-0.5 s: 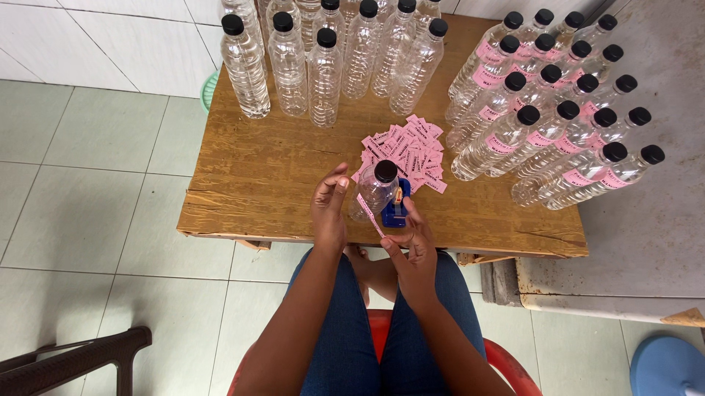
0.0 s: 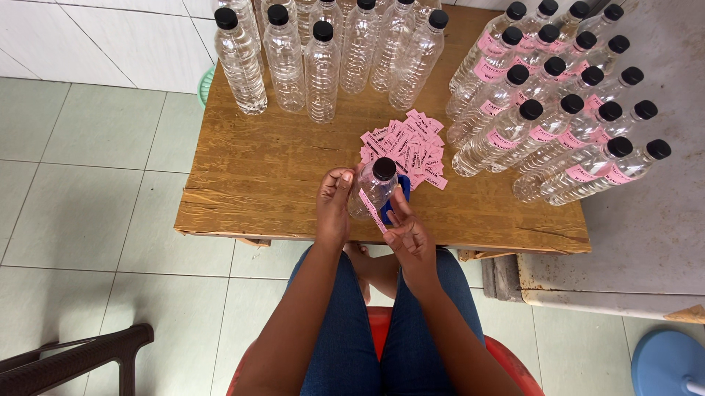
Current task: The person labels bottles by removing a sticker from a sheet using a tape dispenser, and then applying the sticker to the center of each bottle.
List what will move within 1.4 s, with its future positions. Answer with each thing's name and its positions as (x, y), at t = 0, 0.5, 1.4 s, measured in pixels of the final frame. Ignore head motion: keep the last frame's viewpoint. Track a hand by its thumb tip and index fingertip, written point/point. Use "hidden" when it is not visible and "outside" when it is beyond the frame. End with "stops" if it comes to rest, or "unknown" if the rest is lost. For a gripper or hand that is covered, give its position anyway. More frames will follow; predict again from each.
clear plastic bottle with black cap: (372, 190) (372, 192) (385, 217)
pink label sticker: (372, 211) (375, 209) (390, 214)
left hand: (349, 173)/(352, 172) (349, 171)/(353, 169) (396, 236)/(368, 185)
right hand: (383, 235)/(390, 236) (392, 227)/(398, 228) (417, 224)/(418, 223)

